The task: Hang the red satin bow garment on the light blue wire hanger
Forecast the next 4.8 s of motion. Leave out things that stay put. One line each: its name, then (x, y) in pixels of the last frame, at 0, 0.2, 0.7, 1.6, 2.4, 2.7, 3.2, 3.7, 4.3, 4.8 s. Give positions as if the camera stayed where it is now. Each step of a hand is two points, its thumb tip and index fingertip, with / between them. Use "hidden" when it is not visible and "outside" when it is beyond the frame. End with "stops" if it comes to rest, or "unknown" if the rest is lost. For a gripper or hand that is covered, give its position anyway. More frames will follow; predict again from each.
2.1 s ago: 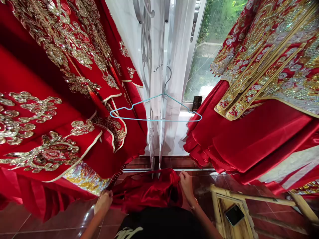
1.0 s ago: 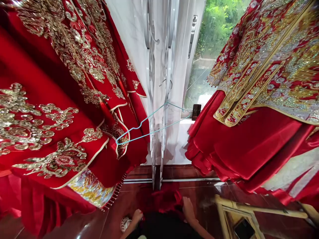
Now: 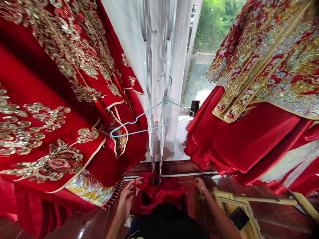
red satin bow garment: (160, 195) (158, 191) (160, 180) (162, 165) (163, 177) (160, 173) (152, 169) (155, 168) (162, 168) (159, 172)
left hand: (134, 189)/(137, 181) (125, 184)/(128, 173) (115, 168)/(121, 153) (107, 133)/(103, 122) (111, 135)/(109, 124) (111, 138)/(110, 127) (111, 124)/(113, 117) (132, 122)/(134, 120) (139, 149)/(142, 148) (141, 172)/(132, 176)

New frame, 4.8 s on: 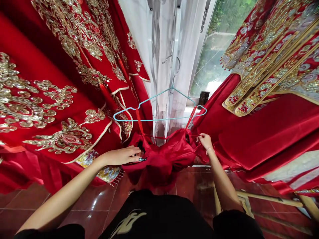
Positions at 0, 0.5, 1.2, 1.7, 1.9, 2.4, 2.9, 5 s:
red satin bow garment: (160, 159) (163, 158) (166, 154) (165, 150) (166, 149) (167, 150) (160, 148) (163, 138)
light blue wire hanger: (168, 104) (168, 104) (168, 104) (168, 104) (172, 102) (171, 102) (168, 104) (177, 97)
left hand: (143, 157)/(135, 160) (138, 160)/(130, 159) (122, 150)/(114, 157) (121, 143)/(122, 146) (119, 137)/(123, 136) (116, 130)/(117, 129) (118, 118)/(109, 110) unknown
right hand: (197, 137)/(198, 139) (212, 140)/(205, 135) (214, 116)/(218, 108) (213, 103)/(212, 98) (210, 103)/(208, 98) (204, 104)/(202, 102) (202, 110)/(200, 106) (207, 106)/(207, 108)

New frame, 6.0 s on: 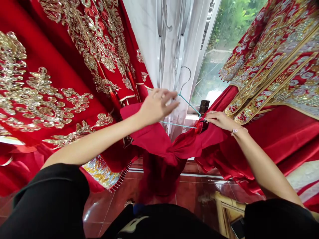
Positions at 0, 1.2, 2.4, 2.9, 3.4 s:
left hand: (174, 108)/(178, 107) (188, 137)/(191, 124) (156, 113)/(151, 111) unknown
right hand: (205, 120)/(208, 125) (183, 96)/(180, 93) (195, 102)/(191, 108) (193, 143)/(193, 134) (188, 176)/(189, 174)

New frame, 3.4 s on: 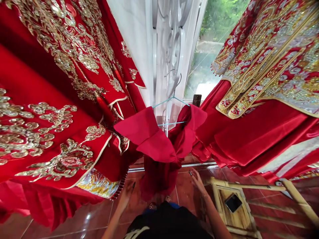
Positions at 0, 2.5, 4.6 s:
red satin bow garment: (164, 147) hidden (167, 168)
light blue wire hanger: (172, 110) (172, 110) (182, 106)

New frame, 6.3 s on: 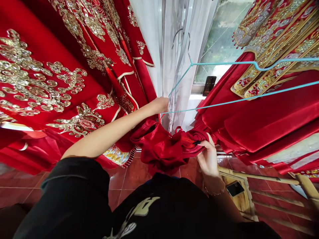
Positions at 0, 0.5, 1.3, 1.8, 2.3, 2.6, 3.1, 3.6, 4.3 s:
red satin bow garment: (165, 146) (165, 147) (167, 156) (166, 160) (164, 157) (166, 154) (163, 158) (158, 164) (172, 156)
light blue wire hanger: (199, 83) (198, 84) (173, 87) stops
left hand: (162, 108)/(167, 107) (155, 107)/(160, 108) (135, 141)/(134, 141) (138, 164)/(135, 165) (166, 154)/(163, 148) (163, 145)/(163, 153) (162, 143)/(164, 150) (168, 155)/(173, 150) (137, 140)/(124, 125)
right hand: (198, 143)/(202, 139) (201, 143)/(205, 138) (202, 145)/(207, 142) (201, 147)/(207, 145) (185, 148)/(190, 145) (186, 150)/(191, 146) (192, 147)/(195, 141) (163, 157)/(163, 158) (223, 136)/(222, 127)

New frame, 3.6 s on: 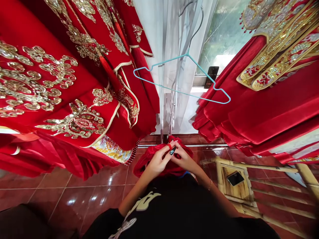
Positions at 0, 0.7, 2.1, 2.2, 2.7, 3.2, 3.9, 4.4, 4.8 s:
red satin bow garment: (164, 161) (178, 152) (182, 134) (181, 135) (178, 141) (165, 143) (166, 140) (168, 141) (169, 140)
light blue wire hanger: (184, 74) (184, 74) (184, 74) (183, 74) (183, 79) (191, 79) (187, 78) (184, 78) (182, 77)
left hand: (175, 151)/(179, 147) (140, 137)/(125, 122) (139, 143)/(108, 139) (140, 143)/(110, 139) (136, 141)/(104, 141) (129, 97)/(107, 69) unknown
right hand: (169, 154)/(169, 155) (233, 129)/(231, 121) (214, 75)/(213, 71) (211, 75)/(211, 72) (212, 87)/(209, 82) (213, 85)/(219, 88) (210, 83)/(219, 87) (206, 86)/(212, 90) (216, 94)/(221, 84)

